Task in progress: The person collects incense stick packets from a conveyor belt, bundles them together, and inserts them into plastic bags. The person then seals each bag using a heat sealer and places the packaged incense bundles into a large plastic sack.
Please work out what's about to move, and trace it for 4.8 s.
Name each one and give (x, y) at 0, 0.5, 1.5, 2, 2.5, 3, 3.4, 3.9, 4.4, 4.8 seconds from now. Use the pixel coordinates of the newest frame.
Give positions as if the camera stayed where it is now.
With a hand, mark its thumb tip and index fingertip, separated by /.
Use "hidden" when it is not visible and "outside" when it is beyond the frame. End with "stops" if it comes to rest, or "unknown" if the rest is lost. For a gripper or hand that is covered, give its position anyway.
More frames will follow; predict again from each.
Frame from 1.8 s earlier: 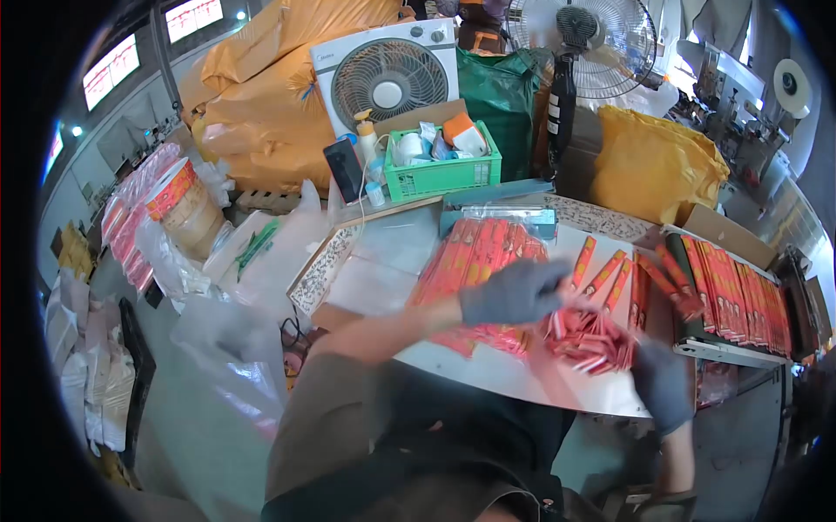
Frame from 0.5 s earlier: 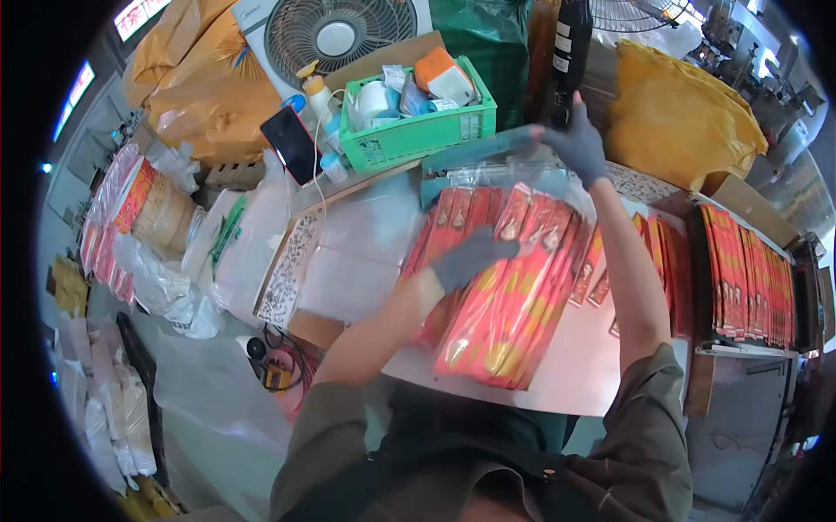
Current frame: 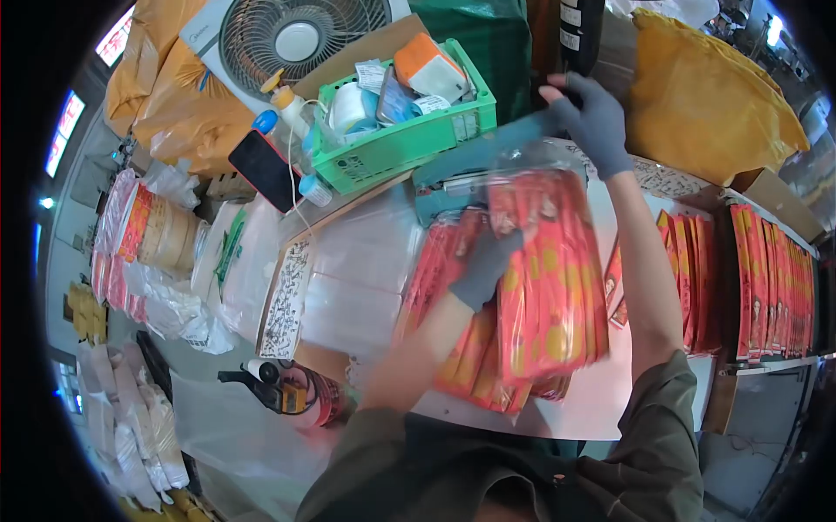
bagged bundle of red incense packets: (549, 271) (541, 269) (443, 399) (150, 428) (265, 470) (257, 485) hidden hidden hidden hidden
teal heat sealer: (490, 163) (485, 173) (496, 177) stops
large translucent plastic sack: (248, 437) (248, 437) (248, 437) (261, 430) (237, 480) (254, 456) stops
bundle of red incense packets: hidden hidden hidden hidden hidden outside (676, 325) (710, 316) (694, 323) (598, 459)
left hand: (531, 228)/(533, 223) (517, 232)/(519, 217) (408, 438)/(420, 374) (187, 423)/(189, 414) (176, 475)/(165, 459) (159, 435)/(140, 416) (425, 402)/(444, 347) (654, 273)/(634, 251) (680, 285)/(668, 273) (586, 472)/(598, 439)
right hand: (545, 100)/(554, 90) (555, 137)/(562, 137) (524, 387)/(493, 348) (154, 404)/(147, 368) (266, 463)/(261, 457) (257, 423)/(256, 411) (711, 288)/(727, 267) (749, 296)/(751, 285) (693, 285)/(704, 279) (593, 480)/(619, 429)

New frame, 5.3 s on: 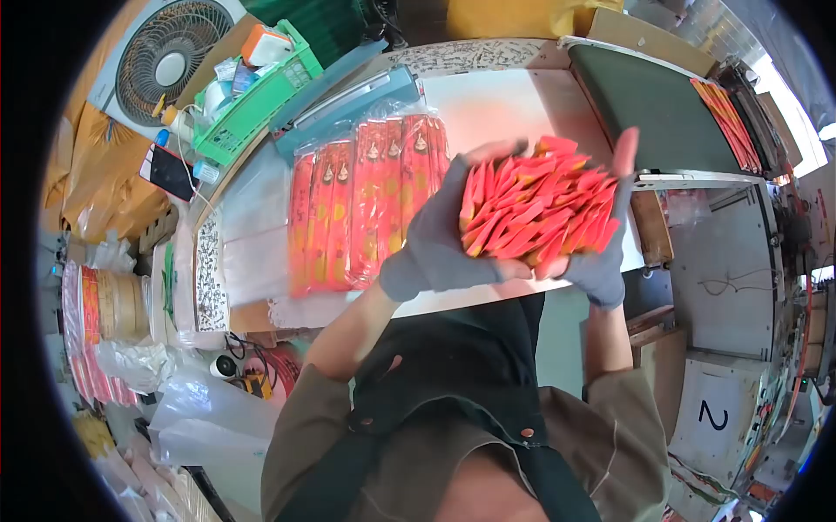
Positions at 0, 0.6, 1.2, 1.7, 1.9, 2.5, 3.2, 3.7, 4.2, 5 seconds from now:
bundle of red incense packets: (538, 206) (434, 338) (410, 327) (408, 314) (407, 327) (413, 326) (411, 329) stops
left hand: (529, 274)/(501, 148) (451, 291)/(421, 232) unknown
right hand: (535, 276)/(612, 140) (440, 251)/(434, 250) (422, 242)/(424, 244) (421, 242)/(423, 243) (419, 241)/(421, 242) (425, 241)/(425, 236) (418, 244)/(419, 244) (414, 245)/(415, 245) stops

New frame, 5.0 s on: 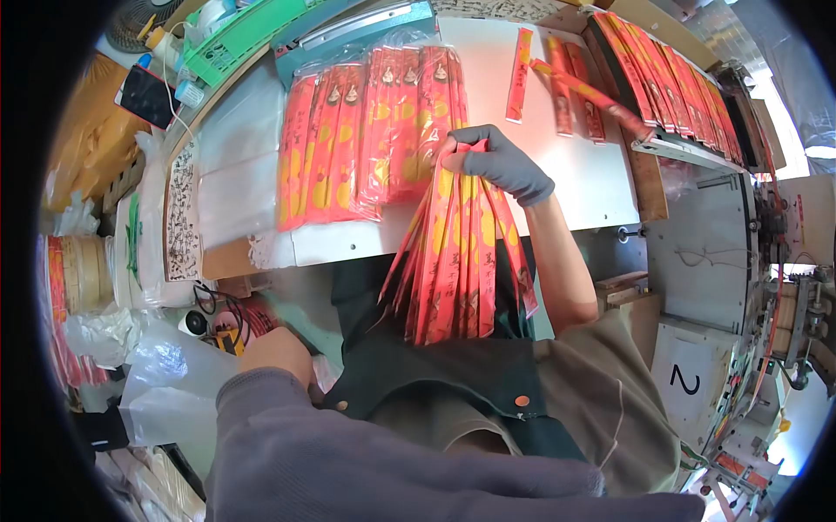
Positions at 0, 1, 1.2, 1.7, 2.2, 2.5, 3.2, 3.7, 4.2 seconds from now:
bundle of red incense packets: (457, 248) (455, 248) (458, 247) (452, 247) (425, 257) (422, 257) (426, 250) (449, 249) (509, 216)
small clear plastic bag: hidden hidden hidden hidden hidden (249, 201) (301, 175) (389, 144) (506, 224)
right hand: (447, 164)/(443, 165) (441, 163)/(438, 164) (442, 163)/(435, 163) (446, 161)/(442, 142) (417, 162)/(414, 160) (411, 163)/(407, 161) (398, 167)/(400, 165) (459, 165)/(460, 129) (571, 231)/(564, 196)

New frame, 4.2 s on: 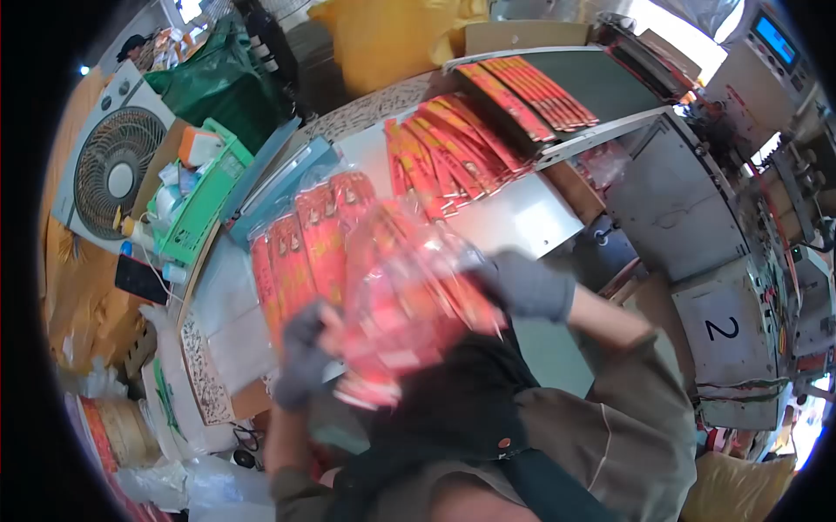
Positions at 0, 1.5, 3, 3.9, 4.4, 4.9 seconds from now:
large translucent plastic sack: (216, 493) (216, 493) outside outside (244, 518) (244, 518)
bundle of red incense packets: (405, 300) (309, 212) (225, 400) outside outside hidden
small clear plastic bag: (405, 307) (308, 210) (225, 400) outside outside hidden
bagged bundle of red incense packets: (340, 222) (340, 222) (256, 388) hidden hidden hidden
bundle of red incense packets: (451, 154) (451, 154) (451, 154) (451, 154) (451, 154) (434, 161)
left hand: (344, 325)/(338, 329) (280, 195)/(286, 193) (170, 455)/(165, 447) outside unknown
right hand: (471, 285)/(453, 260) (283, 133)/(292, 126) (219, 340)/(218, 354) outside (205, 466)/(203, 464) (443, 126)/(468, 108)

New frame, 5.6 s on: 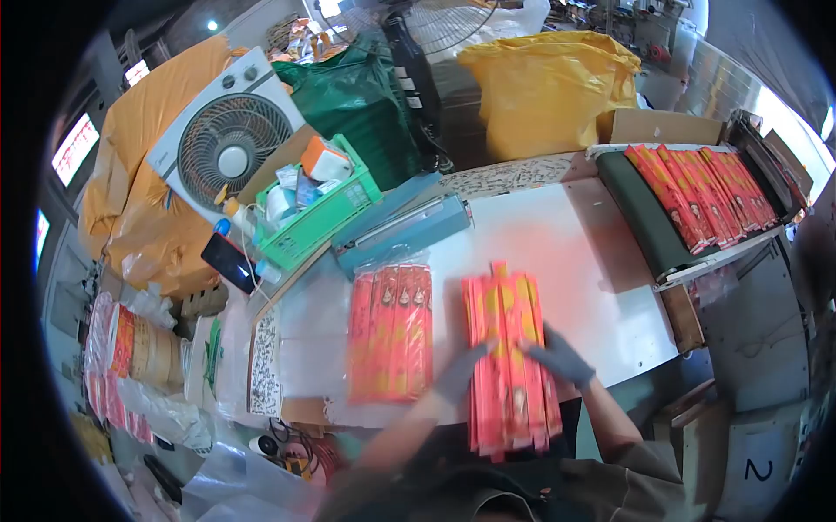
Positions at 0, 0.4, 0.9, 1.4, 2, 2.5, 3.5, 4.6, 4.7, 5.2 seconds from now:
bundle of red incense packets: (509, 363) (497, 399) (496, 331) (463, 425) (455, 425) (453, 430) (448, 426) (478, 391) (474, 369) (494, 349)
small clear plastic bag: hidden hidden hidden hidden hidden (326, 365) (356, 369) (475, 393) (474, 366) (494, 342)
left hand: (495, 343)/(498, 334) (498, 426)/(499, 403) (497, 386)/(463, 297) (472, 412)/(460, 349) (434, 406)/(429, 374) (312, 352)/(306, 349) (341, 366)/(344, 366) (431, 420)/(425, 417) (413, 377)/(413, 363) (469, 358)/(452, 345)
right hand: (524, 346)/(525, 320) (506, 445)/(521, 390) (492, 386)/(543, 269) (468, 392)/(476, 343) (424, 377)/(421, 380) (419, 378)/(416, 380) (407, 376)/(405, 370) (524, 435)/(519, 408) (551, 391)/(543, 368) (530, 367)/(542, 316)

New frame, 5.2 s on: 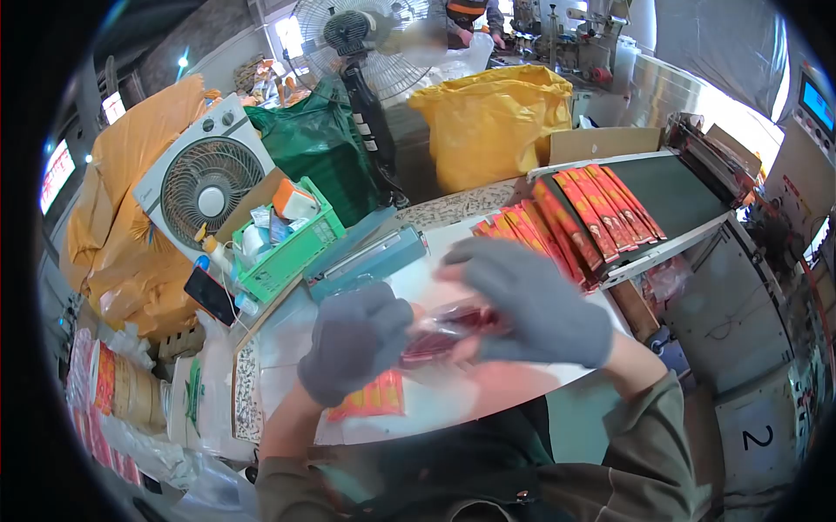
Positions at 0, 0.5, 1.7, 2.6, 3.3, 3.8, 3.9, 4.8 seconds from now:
bundle of red incense packets: (444, 337) (399, 330) (397, 321) (392, 342) stops
small clear plastic bag: (444, 333) (395, 315) (393, 315) (391, 335) stops
bundle of red incense packets: (529, 235) (529, 235) (529, 235) (520, 264) (486, 399) (474, 312) (477, 305) (469, 422)
left hand: (418, 333)/(404, 323) (392, 314)/(388, 293) (365, 292)/(363, 282) (451, 259)/(459, 251) (485, 413)/(488, 393) (479, 354)/(452, 290) (480, 347)/(436, 266) (454, 381)/(457, 366)
right hand: (460, 326)/(461, 285) (373, 221)/(383, 200) (413, 223)/(417, 196) (535, 223)/(556, 219) (503, 418)/(518, 374) (484, 354)/(516, 261) (483, 342)/(526, 236) (448, 371)/(436, 372)

